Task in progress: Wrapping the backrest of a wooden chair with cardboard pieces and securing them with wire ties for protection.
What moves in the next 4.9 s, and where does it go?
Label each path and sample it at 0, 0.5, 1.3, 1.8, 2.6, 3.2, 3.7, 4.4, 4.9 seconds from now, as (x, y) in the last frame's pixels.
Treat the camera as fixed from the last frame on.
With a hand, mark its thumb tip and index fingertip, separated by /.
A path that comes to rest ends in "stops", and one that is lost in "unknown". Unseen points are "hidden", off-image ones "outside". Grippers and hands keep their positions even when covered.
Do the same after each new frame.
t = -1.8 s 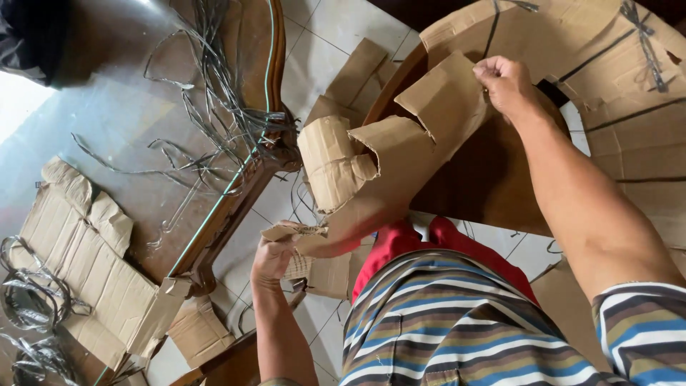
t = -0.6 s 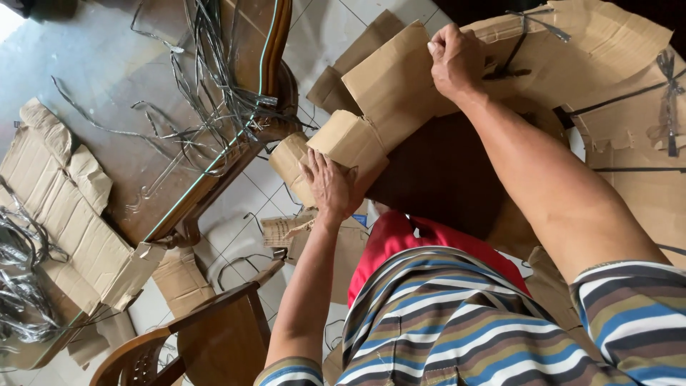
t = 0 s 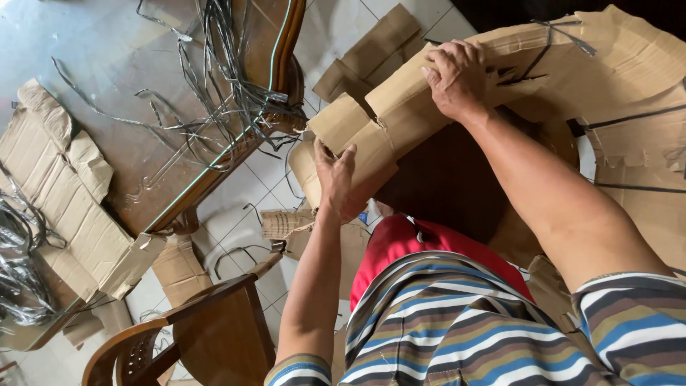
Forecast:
long slit cardboard piece with flaps: (381, 127) (411, 103) (423, 96) (415, 104) (416, 105) (421, 98) (417, 106) (385, 134) (382, 134)
left hand: (353, 144)/(324, 133) (413, 119)/(403, 84) (411, 116)/(391, 102) (412, 114)/(395, 101) (414, 112)/(397, 100) (413, 117)/(398, 104) (394, 129)/(398, 107) (345, 225)/(327, 213) (312, 232)/(303, 236)
right hand: (422, 67)/(428, 58) (431, 71)/(435, 45) (453, 87)/(453, 90) (454, 87)/(437, 96) (474, 99)/(461, 103) (399, 131)/(398, 134) (349, 159)/(390, 133) (351, 152)/(396, 130) (348, 144)/(394, 132)

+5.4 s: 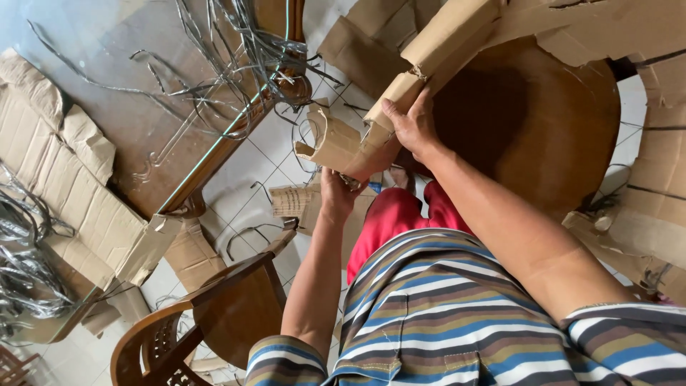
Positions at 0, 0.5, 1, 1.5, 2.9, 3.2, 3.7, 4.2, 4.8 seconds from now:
long slit cardboard piece with flaps: (414, 81) (413, 81) (413, 80) (413, 78) (413, 83) (409, 87) (424, 90) (435, 93) (434, 94)
left hand: (326, 150)/(343, 152) (311, 152)/(337, 143) (310, 149)/(334, 136) (330, 128)/(329, 148) (348, 146)/(350, 132) (354, 142)/(352, 135) (353, 141)/(353, 138) (357, 134)/(357, 126) (350, 138)/(354, 136)
right hand: (380, 94)/(428, 79) (378, 100)/(427, 79) (377, 99)/(424, 77) (376, 97)/(423, 76) (390, 90)/(421, 80) (450, 71)/(467, 58) (562, 35)/(561, 9) (570, 35)/(571, 20) (542, 48)/(544, 49)

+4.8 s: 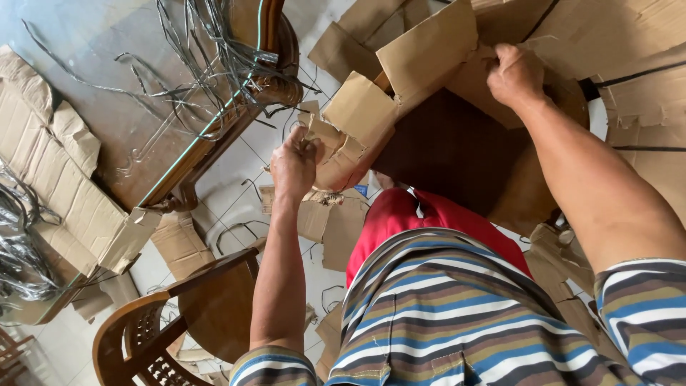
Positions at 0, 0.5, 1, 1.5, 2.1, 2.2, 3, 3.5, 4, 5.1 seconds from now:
long slit cardboard piece with flaps: (394, 107) (408, 90) (398, 85) (393, 88) (415, 75) (420, 74) (421, 71) (412, 70) (407, 79) (407, 79)
left hand: (311, 145)/(315, 144) (327, 131)/(328, 130) (331, 121)/(329, 116) (331, 156)/(321, 145) (345, 149)/(340, 143) (350, 143)/(344, 139) (348, 122)/(348, 94) (348, 117)/(353, 93) (336, 134)/(332, 150) (360, 138)/(341, 115)
right hand: (501, 69)/(503, 70) (547, 30)/(545, 27) (376, 145)/(375, 144) (363, 125)/(372, 120) (372, 112)/(376, 108) (376, 105)/(381, 106) (379, 101)/(397, 102) (379, 101)/(395, 103) (364, 116)/(386, 109) (360, 120)/(377, 118)

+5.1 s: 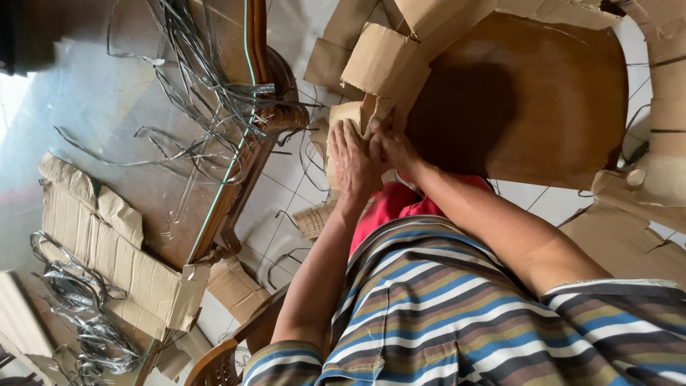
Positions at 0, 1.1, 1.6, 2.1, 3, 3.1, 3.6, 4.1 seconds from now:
long slit cardboard piece with flaps: (405, 64) (417, 61) (412, 57) (407, 61) (421, 39) (421, 40) (420, 46) (419, 47)
left hand: (375, 137)/(349, 121) (395, 101)/(368, 61) (389, 94)/(370, 79) (392, 92)/(369, 81) stops
right hand: (370, 119)/(387, 113) (379, 139)/(381, 124) (400, 95)/(405, 96) (427, 43)/(428, 58) outside outside outside outside

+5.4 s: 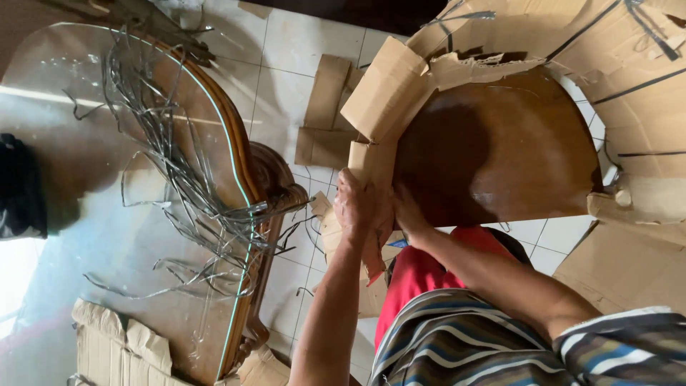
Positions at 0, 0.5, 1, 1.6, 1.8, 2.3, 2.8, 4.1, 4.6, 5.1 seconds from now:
left hand: (370, 183)/(351, 174) (374, 188)/(342, 167) (369, 213)/(352, 212) (337, 219)/(333, 210) (339, 213)/(334, 200) (347, 203)/(323, 186) (370, 204)/(349, 196) (366, 204)/(347, 204) stops
right hand: (389, 188)/(399, 180) (346, 250)/(355, 213) (347, 241)/(361, 201) (344, 240)/(374, 206) (351, 227)/(367, 207) (350, 224)/(369, 205) (336, 239)/(359, 204) (357, 244)/(358, 218) (357, 247)/(360, 228) (356, 249)/(357, 229)

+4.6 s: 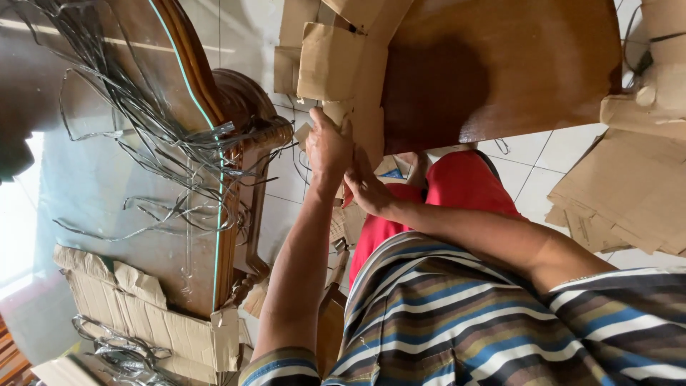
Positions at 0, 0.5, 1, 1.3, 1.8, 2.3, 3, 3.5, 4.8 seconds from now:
long slit cardboard piece with flaps: (359, 51) (359, 52) (359, 53) (359, 51) (353, 58) (360, 59) (358, 57) (346, 40) (323, 63)
left hand: (347, 118)/(328, 119) (351, 116)/(328, 120) (348, 120)/(333, 122) (346, 120)/(331, 120) (340, 125)/(330, 123) (345, 122)/(332, 119) (347, 122)/(330, 121) (354, 116)/(332, 115) (331, 121)/(323, 120)
right hand: (341, 167)/(345, 147) (339, 168)/(341, 148) (346, 170)/(343, 148) (337, 149)/(350, 133) (362, 68)/(357, 83) (379, 80)/(372, 91) (371, 91)/(359, 100) (362, 107)/(377, 115) outside/(24, 48)

